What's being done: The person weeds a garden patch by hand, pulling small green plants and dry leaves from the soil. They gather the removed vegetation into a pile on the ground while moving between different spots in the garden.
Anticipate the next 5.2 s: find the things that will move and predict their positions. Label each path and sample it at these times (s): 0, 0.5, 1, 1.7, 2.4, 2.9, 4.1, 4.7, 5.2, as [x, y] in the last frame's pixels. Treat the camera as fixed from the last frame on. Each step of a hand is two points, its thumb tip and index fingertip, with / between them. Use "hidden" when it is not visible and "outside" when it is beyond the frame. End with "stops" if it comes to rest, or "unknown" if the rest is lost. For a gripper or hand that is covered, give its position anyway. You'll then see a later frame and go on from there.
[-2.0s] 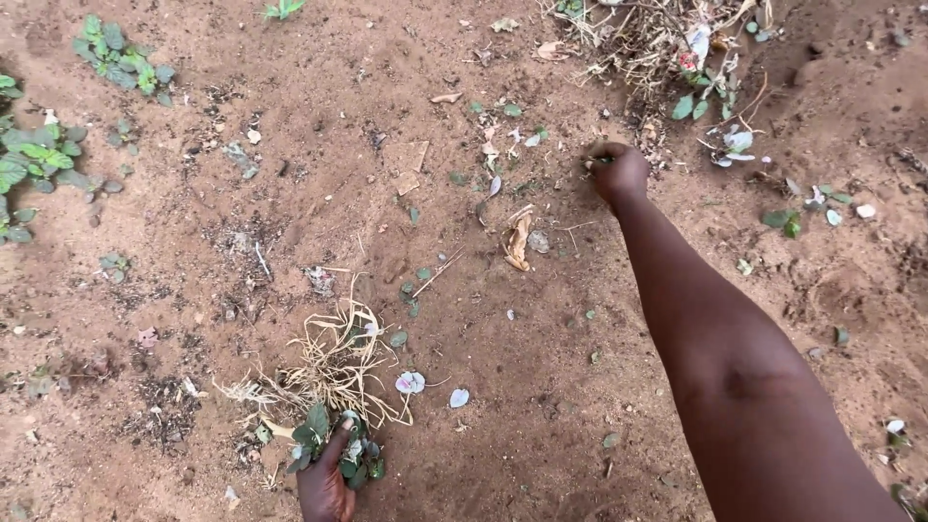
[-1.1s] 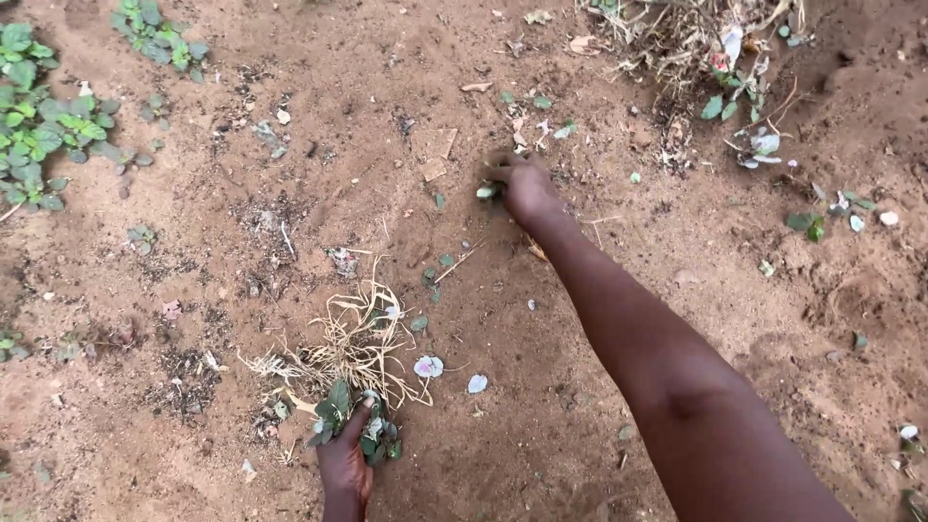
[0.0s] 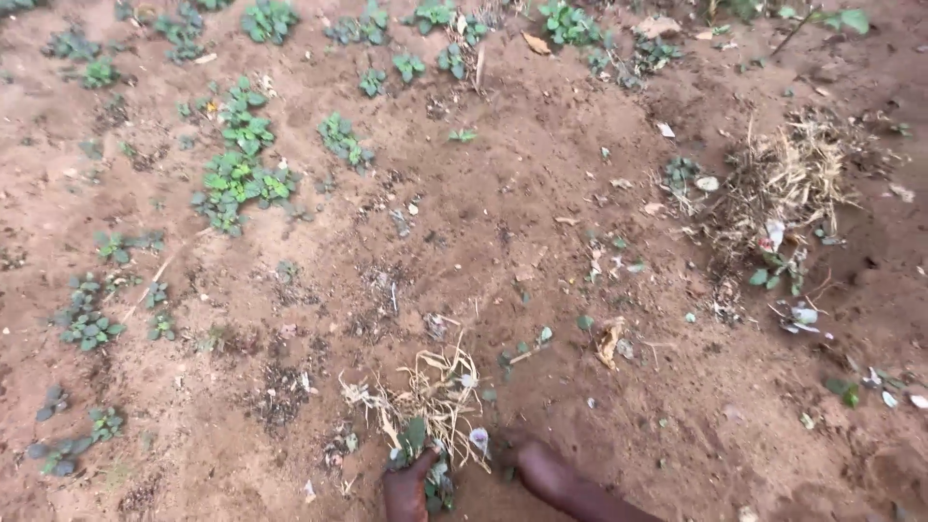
bundle of green weeds and dry stalks: [422, 418] [450, 408] [530, 391] [711, 494] outside stops
small green weed sprig: [497, 452] [529, 419] hidden hidden hidden hidden hidden hidden hidden
sprig of pale leaves: hidden hidden [452, 463] [452, 463] [493, 429] [525, 342] hidden hidden hidden
left hand: [434, 457]/[432, 456] [455, 427]/[454, 408] [574, 461]/[519, 401] [460, 497]/[463, 477] [482, 414]/[491, 407] [524, 354]/[526, 338] [596, 260]/[593, 258] [616, 232]/[602, 224] [565, 238]/[567, 243]
right hand: [500, 458]/[493, 463] [530, 439]/[519, 421] [548, 425]/[533, 429] outside [634, 468]/[678, 434] [627, 460]/[661, 428] stops

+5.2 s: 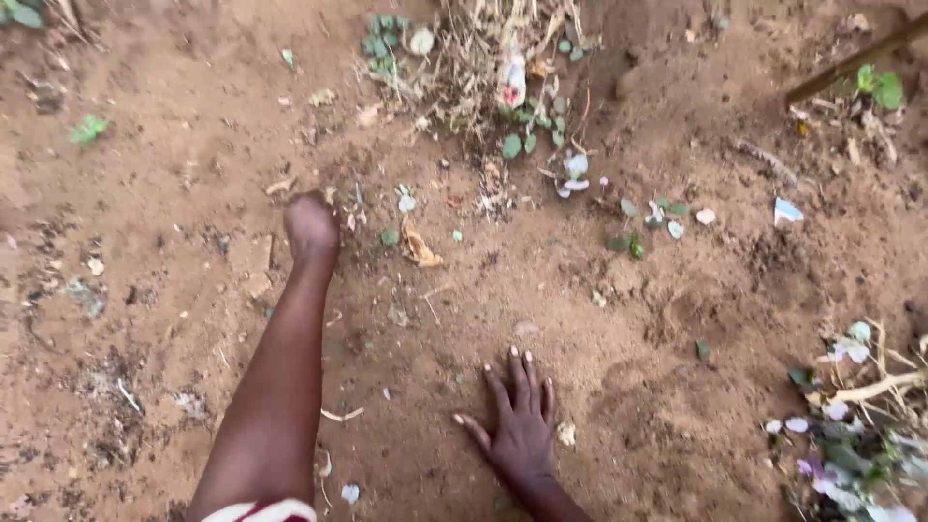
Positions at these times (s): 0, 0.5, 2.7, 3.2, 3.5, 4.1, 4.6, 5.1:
left hand: [312, 200]/[325, 200] [346, 255]/[352, 234] outside unknown
right hand: [461, 415]/[492, 362] [460, 408]/[489, 355] outside outside outside outside outside outside

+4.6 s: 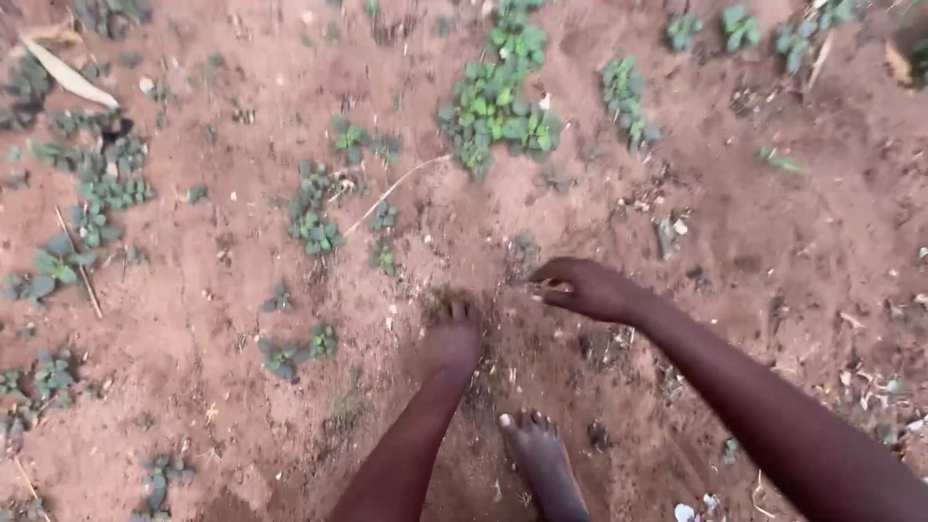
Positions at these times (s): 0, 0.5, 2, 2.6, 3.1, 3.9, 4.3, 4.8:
small brownish-green weed: [441, 303] [439, 327] [203, 288] stops
small bright green weed: [384, 258] [384, 258] [385, 286] [354, 295] [336, 412] [313, 328] [303, 330] [303, 330]
small dark gray-green weed clump: [297, 352] [297, 352] [315, 369] [300, 363] [293, 360] [166, 387] [152, 419] [152, 419]
small gray-green leafy weed: [162, 483] [162, 483] [162, 483] [162, 483] [162, 483] [162, 483] [126, 498] outside
left hand: [469, 324]/[466, 316] [460, 355]/[460, 364] [301, 373]/[295, 378] [315, 370]/[317, 362] [291, 370]/[288, 354] [179, 422]/[113, 394] [115, 506]/[114, 501] outside
right hand: [547, 298]/[538, 281] [535, 290]/[530, 279] [381, 288]/[376, 285] [357, 307]/[351, 302] [344, 423]/[331, 425] [322, 346]/[308, 314] [359, 318]/[342, 298] [414, 267]/[405, 247]

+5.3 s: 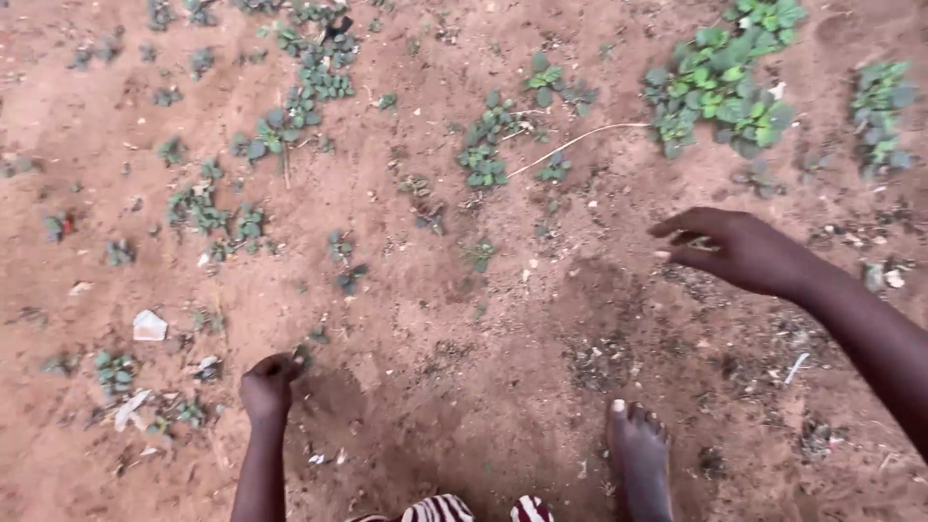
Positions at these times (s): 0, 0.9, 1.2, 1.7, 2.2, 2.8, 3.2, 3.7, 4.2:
small gray-green leafy weed: [300, 358] [463, 286] [561, 304] stops
small round-leaved green weed: [483, 168] [483, 168] [483, 168] [473, 217] [527, 187] [567, 246] stops
left hand: [290, 369]/[288, 363] [435, 300]/[437, 283] [499, 221]/[514, 202] [475, 229]/[459, 224] [503, 215]/[515, 192] [545, 239]/[546, 235] [560, 204]/[560, 206] [517, 173]/[519, 171] [442, 212]/[439, 205]
right hand: [670, 255]/[659, 235] [726, 271]/[713, 253] [744, 268]/[731, 250] [724, 288]/[716, 270] [783, 311]/[770, 290] [815, 319]/[797, 304] [824, 328]/[802, 312] [818, 324]/[796, 307] [819, 322]/[795, 304]

